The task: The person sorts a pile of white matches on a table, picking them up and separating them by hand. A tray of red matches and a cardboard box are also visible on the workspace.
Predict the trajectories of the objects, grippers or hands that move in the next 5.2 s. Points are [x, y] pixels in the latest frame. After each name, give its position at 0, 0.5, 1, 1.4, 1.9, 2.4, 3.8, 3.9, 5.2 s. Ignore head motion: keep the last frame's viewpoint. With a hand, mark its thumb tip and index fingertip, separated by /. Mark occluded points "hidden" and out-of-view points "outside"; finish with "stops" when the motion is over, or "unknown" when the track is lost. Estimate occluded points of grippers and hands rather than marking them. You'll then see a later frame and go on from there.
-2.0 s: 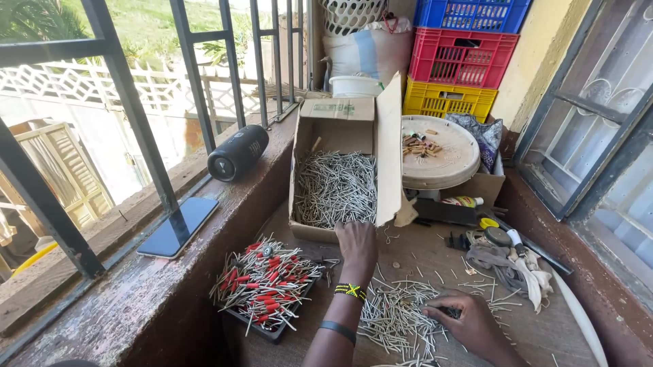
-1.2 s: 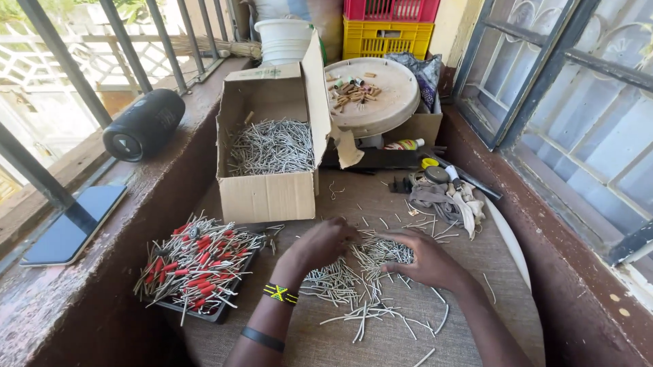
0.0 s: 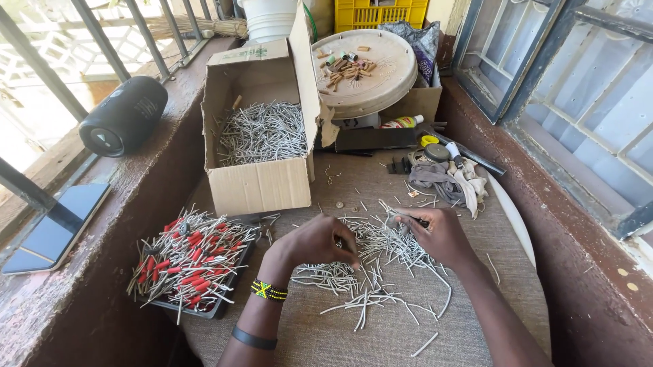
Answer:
left hand: [359, 269]/[361, 261] [347, 275]/[355, 268] [356, 242]/[359, 236] [361, 281]/[366, 270] [374, 216]/[373, 210] [381, 210]/[377, 205] [386, 218]/[384, 210] [382, 216]/[381, 207] [370, 208]/[364, 197]
right hand: [401, 223]/[393, 214] [393, 227]/[384, 222] [385, 230]/[378, 229] [393, 221]/[384, 225] [391, 222]/[381, 217] [393, 218]/[386, 210] [394, 211]/[389, 230] [394, 213]/[389, 225] [395, 220]/[393, 216]

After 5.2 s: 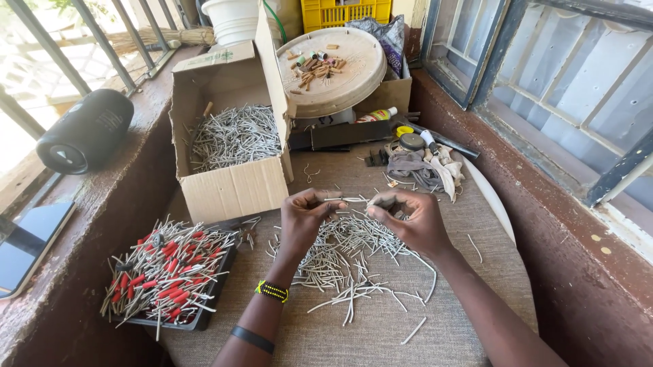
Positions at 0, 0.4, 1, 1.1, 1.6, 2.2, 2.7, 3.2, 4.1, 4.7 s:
small bunch of white matches: [350, 200] [357, 203] [357, 205] [357, 204] [358, 208] [361, 213] [358, 209] [352, 198] [358, 207] [359, 209]
left hand: [347, 205]/[341, 195] [353, 212]/[347, 200] [354, 211]/[347, 199] [356, 211]/[349, 199] [356, 214]/[351, 204] [360, 218]/[356, 207] [362, 217]/[358, 206] [344, 200]/[342, 193] [356, 209]/[350, 202] [362, 214]/[359, 205]
right hand: [372, 214]/[370, 210] [372, 203]/[374, 194] [372, 203]/[368, 198] [373, 203]/[369, 198] [373, 208]/[369, 205] [376, 216]/[372, 211] [377, 208]/[372, 202] [386, 202]/[379, 202] [383, 206]/[375, 198] [375, 211]/[373, 198]

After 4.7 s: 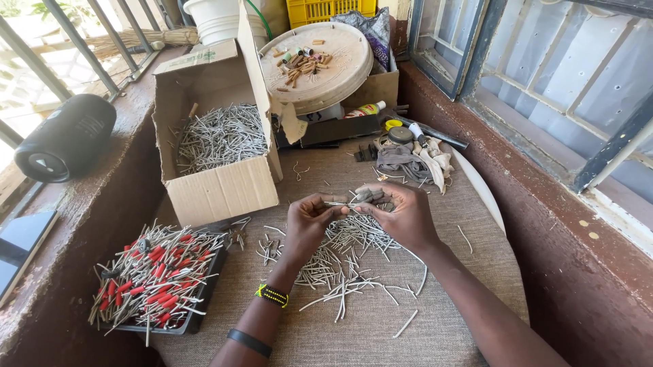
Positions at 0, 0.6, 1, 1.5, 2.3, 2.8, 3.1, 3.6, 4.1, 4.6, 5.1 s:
small bunch of white matches: [347, 204] [345, 202] [347, 204] [346, 201] [349, 199] [340, 193] [341, 193] [340, 193] [349, 197] stops
left hand: [350, 209]/[347, 200] [347, 207]/[344, 194] [346, 208]/[346, 197] [348, 206]/[346, 196] [344, 203]/[343, 198] [335, 199]/[334, 192] [337, 198]/[335, 192] [336, 198]/[334, 191] [345, 202]/[341, 194] stops
right hand: [363, 205]/[360, 192] [360, 207]/[355, 202] [358, 206]/[355, 196] [361, 198]/[358, 191] [363, 203]/[360, 190] [366, 234]/[367, 224] [372, 232]/[370, 223] [369, 204]/[361, 199] [367, 199]/[369, 195] [367, 194]/[365, 188] [371, 192]/[369, 185]

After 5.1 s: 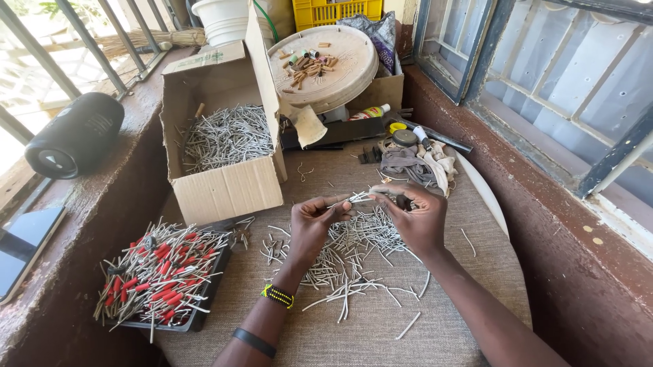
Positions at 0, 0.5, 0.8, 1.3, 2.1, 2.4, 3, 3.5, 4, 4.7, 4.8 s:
small bunch of white matches: [356, 199] [351, 201] [350, 206] [329, 191] [249, 211] hidden hidden hidden hidden hidden hidden
left hand: [353, 205]/[349, 197] [356, 205]/[353, 197] [359, 209]/[356, 200] [332, 195]/[330, 188] [250, 213]/[254, 208] [176, 201]/[185, 194] [152, 205]/[155, 200] [343, 231]/[352, 215] [367, 284]/[368, 275] [353, 239]/[353, 236] [349, 239]/[351, 235]
right hand: [376, 194]/[374, 186] [365, 202]/[363, 193] [369, 206]/[366, 199] [373, 202]/[372, 197] [363, 222]/[359, 215] [364, 224]/[360, 218] [369, 222]/[364, 216] [377, 234]/[376, 220] [378, 209]/[375, 199] [388, 248]/[384, 237] [393, 252]/[391, 240]

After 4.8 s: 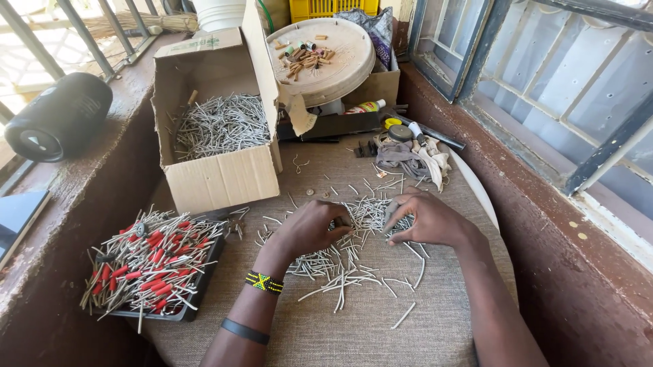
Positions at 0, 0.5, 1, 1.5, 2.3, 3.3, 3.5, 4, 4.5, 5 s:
loose pile of white matches: [351, 239] [351, 239] [351, 239] [351, 239] [351, 239] [332, 247] [339, 236] [340, 232] [343, 235] [351, 232]
few white matches: hidden [380, 191] [364, 187] [364, 189] [358, 191] hidden hidden hidden hidden hidden
left hand: [347, 232]/[348, 228] [356, 200]/[357, 192] [353, 194]/[353, 188] [352, 190]/[353, 186] [349, 191]/[346, 186] [315, 292]/[317, 244] [334, 285]/[327, 239] [262, 255]/[287, 234] [278, 242]/[290, 230] [321, 268]/[318, 238]
right hand: [390, 245]/[388, 233] [389, 191]/[387, 180] [391, 197]/[390, 189] [389, 195]/[386, 191] [376, 200]/[374, 190] [358, 272]/[339, 214] [369, 233]/[356, 217] [388, 201]/[382, 192] [396, 194]/[394, 186] [380, 256]/[390, 208]

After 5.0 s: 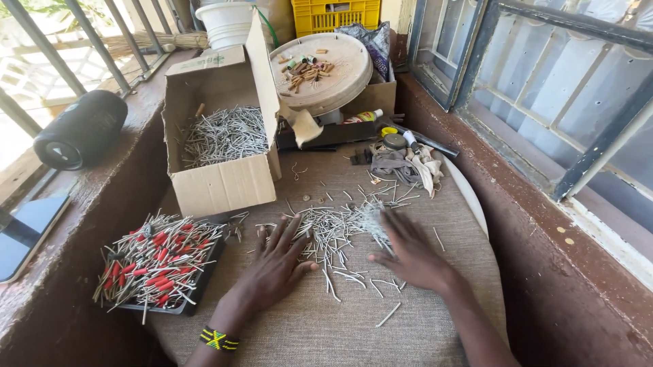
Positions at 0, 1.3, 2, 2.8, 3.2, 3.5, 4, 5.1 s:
few white matches: hidden hidden hidden [342, 197] [337, 198] [333, 208] [336, 196] [339, 198]
left hand: [314, 266]/[313, 239] [344, 240]/[347, 230] [339, 232]/[343, 225] [344, 204]/[339, 195] [334, 206]/[334, 197] [335, 211]/[338, 208] [338, 194]/[334, 190] [338, 200]/[343, 194]
right hand: [370, 255]/[380, 211] [382, 238]/[378, 229] [369, 216]/[366, 216] [348, 200]/[345, 196] [348, 201]/[344, 197] [349, 223]/[347, 218] [342, 200]/[340, 181] [346, 201]/[348, 201]

